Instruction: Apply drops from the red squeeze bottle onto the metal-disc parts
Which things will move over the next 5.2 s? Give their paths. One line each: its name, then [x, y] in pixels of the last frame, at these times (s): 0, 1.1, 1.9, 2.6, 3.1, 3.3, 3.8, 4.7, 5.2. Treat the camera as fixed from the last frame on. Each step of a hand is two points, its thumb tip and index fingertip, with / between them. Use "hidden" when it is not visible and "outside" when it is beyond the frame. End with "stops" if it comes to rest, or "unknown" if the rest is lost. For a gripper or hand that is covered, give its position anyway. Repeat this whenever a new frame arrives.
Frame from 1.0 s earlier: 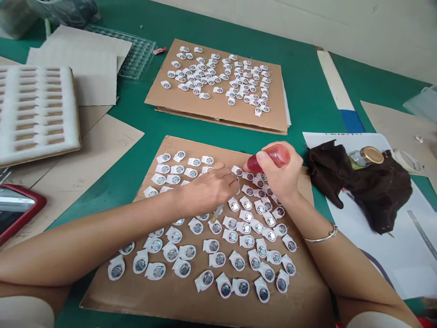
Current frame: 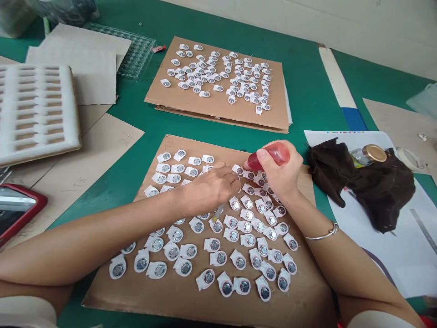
red squeeze bottle: [268, 157] [272, 158] [275, 160] [278, 168] stops
metal tweezers: [222, 206] [218, 199] [220, 184] [219, 181] stops
left hand: [231, 183]/[229, 191] [228, 182]/[230, 188] [235, 179]/[233, 184] stops
right hand: [257, 151]/[265, 150] [256, 155]/[268, 154] [262, 154]/[272, 154] [268, 164]/[276, 160] stops

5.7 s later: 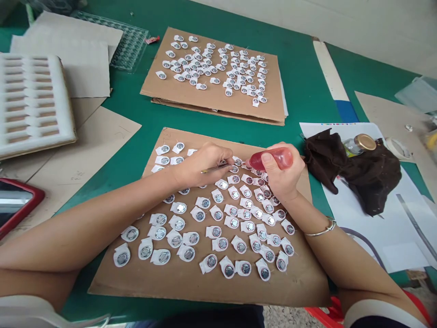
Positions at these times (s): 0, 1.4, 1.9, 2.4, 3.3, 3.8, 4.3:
red squeeze bottle: [271, 159] hidden [340, 128] [364, 171] [329, 169] [340, 171] [364, 163]
metal tweezers: [217, 168] [216, 168] [207, 142] [169, 163] [95, 203] [108, 192] [107, 193]
left hand: [232, 168]/[232, 169] [231, 167]/[231, 170] [229, 149]/[228, 148] unknown

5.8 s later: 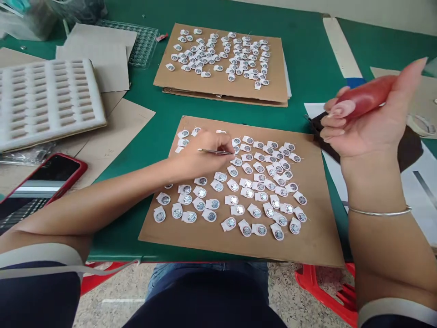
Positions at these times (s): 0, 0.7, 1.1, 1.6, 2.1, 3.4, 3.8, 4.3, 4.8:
red squeeze bottle: [364, 98] [305, 112] [294, 121] [261, 140] [258, 142] [259, 141] [261, 140] [263, 141] [262, 144]
metal tweezers: [216, 152] [216, 167] [219, 169] [220, 200] [219, 201] [219, 200] [218, 200] [217, 196] [216, 182]
left hand: [231, 157]/[233, 158] [230, 164]/[231, 168] [229, 165]/[229, 173] [231, 175]/[227, 183] [231, 175]/[228, 182] [231, 175]/[227, 182] [231, 175]/[227, 182] [228, 172]/[228, 179] [228, 170]/[226, 178]
right hand: [427, 62]/[349, 102] [320, 89]/[298, 113] [305, 100]/[289, 117] [246, 139]/[258, 138] [242, 142]/[254, 140] [243, 140]/[255, 138] [246, 137]/[258, 137] [246, 140]/[259, 138] [244, 145]/[255, 139]

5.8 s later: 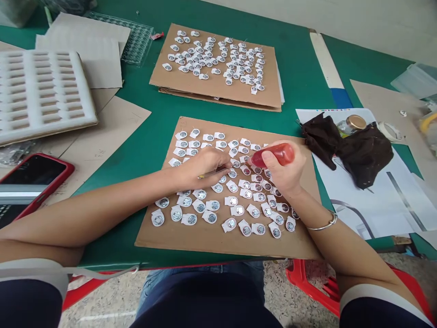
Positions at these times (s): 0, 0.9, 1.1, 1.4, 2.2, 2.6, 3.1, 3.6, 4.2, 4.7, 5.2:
red squeeze bottle: [273, 156] [270, 157] [270, 157] [270, 158] [269, 159] [270, 158] [268, 159] [265, 160] [265, 160] [318, 131] [287, 148]
metal tweezers: [215, 171] [215, 172] [215, 172] [215, 171] [215, 171] [214, 170] [214, 167] [213, 164] [214, 163] [211, 154] [209, 185]
left hand: [226, 169]/[230, 172] [227, 171]/[231, 173] [227, 171]/[231, 174] [226, 171]/[229, 173] [227, 169]/[229, 173] [228, 169]/[229, 172] [227, 168]/[229, 169] [227, 168]/[229, 168] [227, 168]/[229, 169] [228, 161]/[229, 161] [224, 181]/[226, 184]
right hand: [261, 153]/[270, 149] [258, 156]/[268, 150] [257, 157]/[267, 150] [257, 158]/[267, 151] [257, 158]/[265, 152] [258, 158]/[265, 152] [256, 159]/[264, 152] [253, 160]/[262, 152] [253, 160]/[261, 152] [335, 114]/[310, 122] [294, 135]/[280, 143]

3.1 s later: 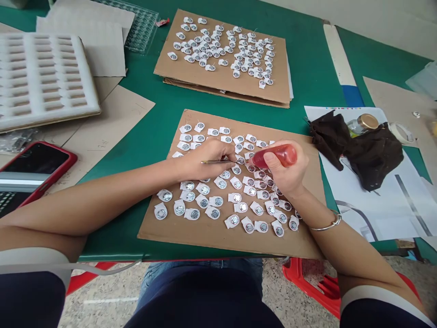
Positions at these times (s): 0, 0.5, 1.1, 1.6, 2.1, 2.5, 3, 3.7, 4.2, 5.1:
red squeeze bottle: [275, 156] [272, 156] [272, 157] [331, 128] [297, 145] [292, 149] [267, 157] [267, 156] [267, 155] [270, 155]
metal tweezers: [218, 162] [218, 159] [218, 158] [217, 149] [213, 180] [213, 182] [211, 204] [211, 207] [211, 206] [208, 196]
left hand: [232, 164]/[233, 165] [231, 164]/[233, 164] [232, 164]/[233, 164] [234, 156]/[235, 157] [228, 176]/[231, 180] [227, 177]/[229, 182] [223, 184]/[221, 191] [228, 182]/[221, 191] [227, 182]/[221, 191] [222, 180]/[222, 188]
right hand: [263, 155]/[271, 148] [260, 156]/[269, 148] [260, 156]/[268, 149] [352, 110]/[324, 118] [306, 131]/[289, 139] [295, 138]/[287, 143] [255, 153]/[263, 150] [254, 152]/[262, 149] [256, 152]/[264, 149] [260, 151]/[269, 149]

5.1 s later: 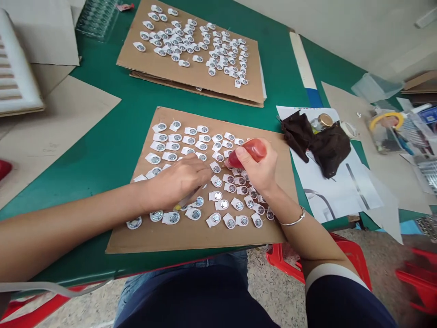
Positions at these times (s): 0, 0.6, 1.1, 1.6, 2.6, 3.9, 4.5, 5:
red squeeze bottle: [247, 153] [247, 155] [247, 159] [245, 163] [242, 164] [245, 164] [244, 164] [248, 162]
metal tweezers: [188, 199] [188, 190] [207, 153] [203, 151] [202, 149] stops
left hand: [202, 181]/[203, 188] [205, 177]/[204, 184] [214, 169]/[213, 168] stops
right hand: [237, 150]/[245, 148] [233, 155]/[243, 149] [234, 157]/[244, 153] [231, 164]/[240, 156] [229, 165]/[237, 157] [232, 163]/[241, 157] [232, 162]/[241, 157] [234, 160]/[244, 154]

